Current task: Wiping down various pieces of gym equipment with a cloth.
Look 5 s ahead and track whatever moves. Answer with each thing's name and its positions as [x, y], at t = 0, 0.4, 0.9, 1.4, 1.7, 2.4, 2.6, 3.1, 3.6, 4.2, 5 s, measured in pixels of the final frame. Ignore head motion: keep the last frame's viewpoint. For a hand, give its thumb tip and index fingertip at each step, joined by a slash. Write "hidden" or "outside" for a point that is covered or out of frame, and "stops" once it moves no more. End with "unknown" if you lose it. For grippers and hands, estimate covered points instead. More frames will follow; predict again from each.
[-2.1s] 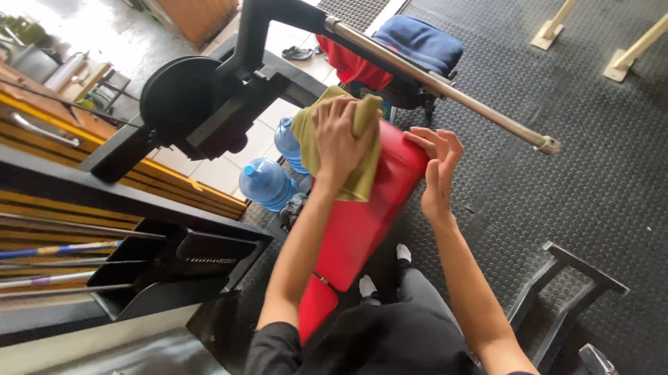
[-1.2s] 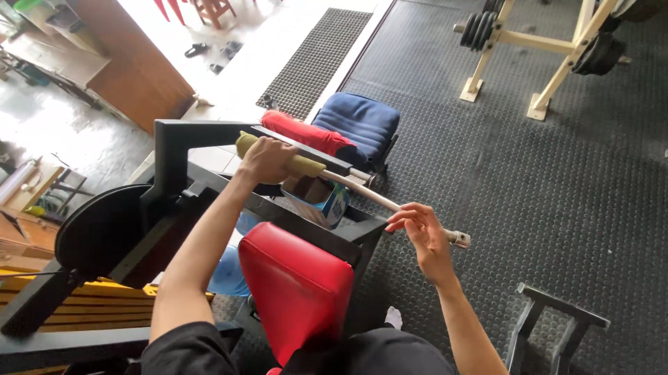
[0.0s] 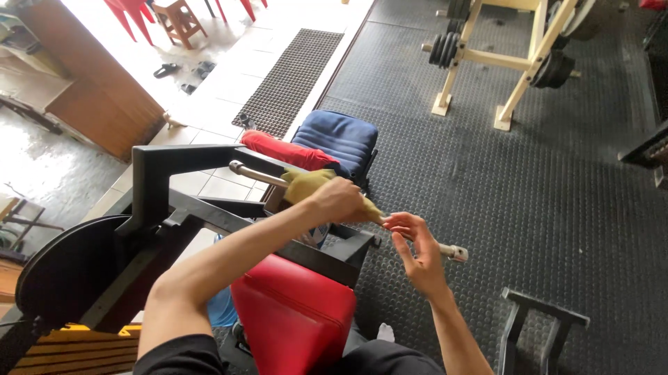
yellow-green cloth: [326, 195] [389, 225] [387, 226] [414, 246] [386, 223] [409, 236] [381, 226] [405, 245] [371, 228] [404, 242] [338, 156]
left hand: [357, 207]/[347, 210] [381, 263]/[425, 230] [376, 236]/[378, 208] [379, 230]/[386, 203] [372, 228]/[388, 165] [387, 208]/[393, 186] [387, 190]/[396, 176] [385, 191]/[389, 189] [386, 192]/[388, 159] [390, 218]/[398, 188] [342, 171]/[352, 149]
right hand: [392, 234]/[392, 215] [392, 248]/[411, 198] [364, 234]/[387, 215] [439, 271]/[444, 252] [365, 229]/[379, 219] [423, 253]/[411, 224] [373, 227]/[373, 213] [412, 252]/[426, 247] [368, 224]/[372, 223] [413, 252]/[410, 225] [385, 228]/[383, 203]

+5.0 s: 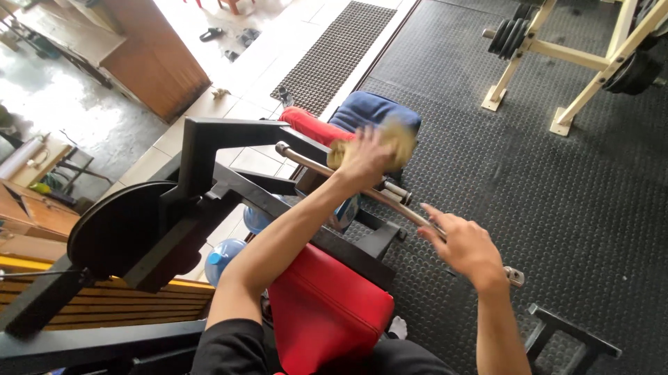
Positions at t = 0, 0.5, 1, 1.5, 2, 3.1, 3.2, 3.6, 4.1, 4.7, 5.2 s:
yellow-green cloth: [378, 149] [379, 188] [378, 190] [378, 193] [391, 208] [419, 215] [419, 215] [421, 222] [400, 214] [407, 212] [401, 201]
left hand: [380, 165]/[394, 143] [409, 205]/[396, 192] [376, 216]/[400, 183] [381, 216]/[398, 190] [395, 228]/[408, 201] [426, 231]/[434, 203] [427, 232]/[439, 201] [395, 232]/[418, 207] [397, 233]/[447, 190] [399, 219]/[450, 163] [387, 213]/[404, 184]
right hand: [422, 234]/[422, 207] [421, 234]/[422, 208] [425, 235]/[426, 209] [427, 233]/[428, 206] [430, 232]/[439, 206] [454, 199]/[461, 208] [451, 199]/[455, 216] [440, 226]/[436, 208] [431, 218]/[428, 210] [427, 231]/[432, 203] [394, 207]/[392, 200]

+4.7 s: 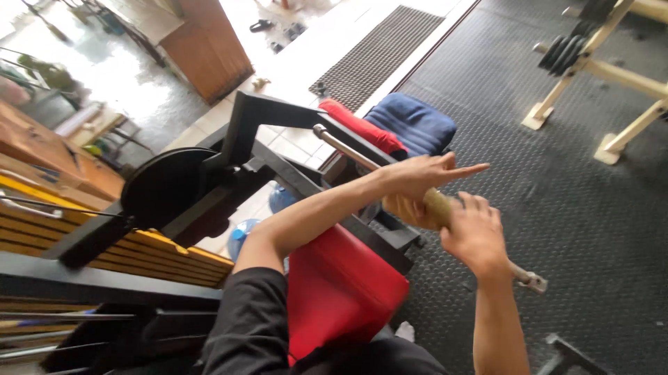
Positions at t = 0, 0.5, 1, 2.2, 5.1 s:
yellow-green cloth: [426, 209] [421, 199] [478, 270] outside hidden
left hand: [417, 215]/[477, 165] [406, 205]/[427, 178] [385, 251]/[398, 228] outside unknown
right hand: [443, 230]/[453, 204] [413, 203]/[412, 197] [486, 291]/[457, 262] outside unknown

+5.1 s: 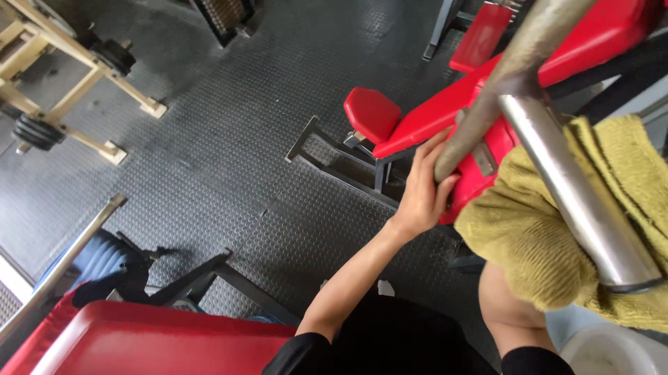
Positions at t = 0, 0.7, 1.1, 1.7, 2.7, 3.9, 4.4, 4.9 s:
yellow-green cloth: hidden [446, 243] [382, 222] [350, 199] [288, 120] [187, 43] [191, 23] outside
left hand: [454, 177]/[450, 140] [379, 185]/[414, 181] [356, 235]/[358, 220] [340, 203]/[341, 180] [277, 129]/[286, 137] [181, 38]/[184, 31] [168, 6]/outside outside

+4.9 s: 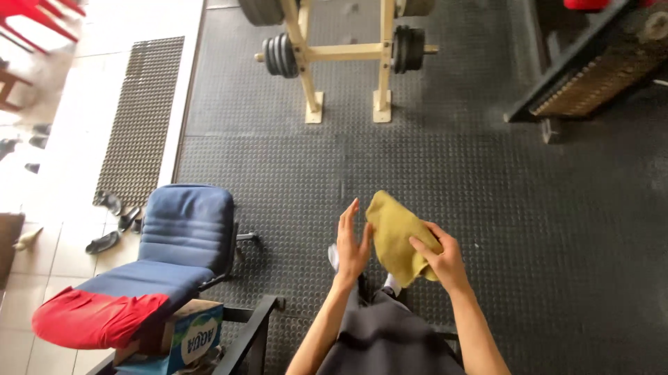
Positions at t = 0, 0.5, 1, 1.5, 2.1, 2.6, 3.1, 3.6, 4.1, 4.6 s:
yellow-green cloth: [400, 237] [344, 147] [275, 97] [243, 45] outside outside outside outside outside outside
stack of large dark weight plates: [263, 10] [263, 10] [263, 10] [263, 10] [263, 10] [263, 10] [263, 10] [263, 10] [263, 10] outside
left hand: [372, 225]/[357, 201] [324, 148]/[327, 137] [260, 105]/[279, 99] [227, 30]/[239, 29] [185, 10]/[192, 8] outside outside outside outside outside
right hand: [408, 244]/[411, 228] [331, 149]/[329, 141] [257, 93]/[268, 69] [251, 42]/[249, 53] outside outside outside outside outside outside

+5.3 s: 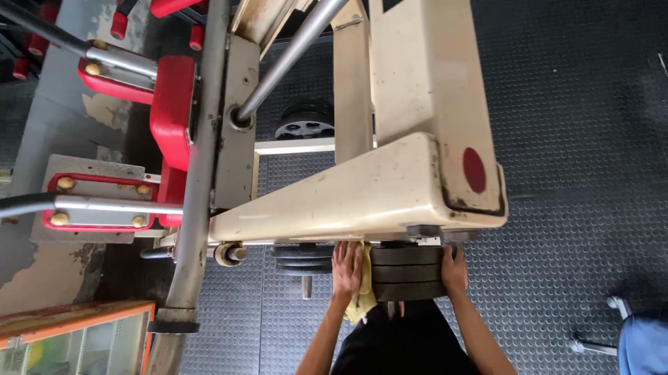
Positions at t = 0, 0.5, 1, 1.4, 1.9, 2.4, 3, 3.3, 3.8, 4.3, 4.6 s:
yellow-green cloth: [359, 283] [354, 280] [363, 272] [368, 277] [372, 277] [358, 267] [361, 257] [364, 264] [369, 262] stops
stack of large dark weight plates: [400, 272] [399, 272] [398, 264] [397, 266] [400, 265] [394, 257] [396, 252] [395, 252] [398, 252] [392, 250] [391, 253]
left hand: [362, 252]/[359, 237] [359, 249]/[358, 236] [367, 247]/[364, 234] [368, 253]/[358, 236] [376, 255]/[355, 236] [359, 246]/[353, 229] [360, 239]/[352, 226] [364, 240]/[346, 231] [372, 241]/[353, 232] [373, 243]/[355, 228] [375, 241]/[356, 227]
right hand: [446, 242]/[455, 242] [449, 250]/[456, 240] [439, 238]/[455, 240] [439, 243]/[442, 241] [444, 244]/[448, 238] [436, 234]/[454, 235] [438, 226]/[454, 227] [437, 226]/[444, 225] [440, 227]/[451, 229] [426, 223]/[441, 222] [427, 225]/[430, 223]

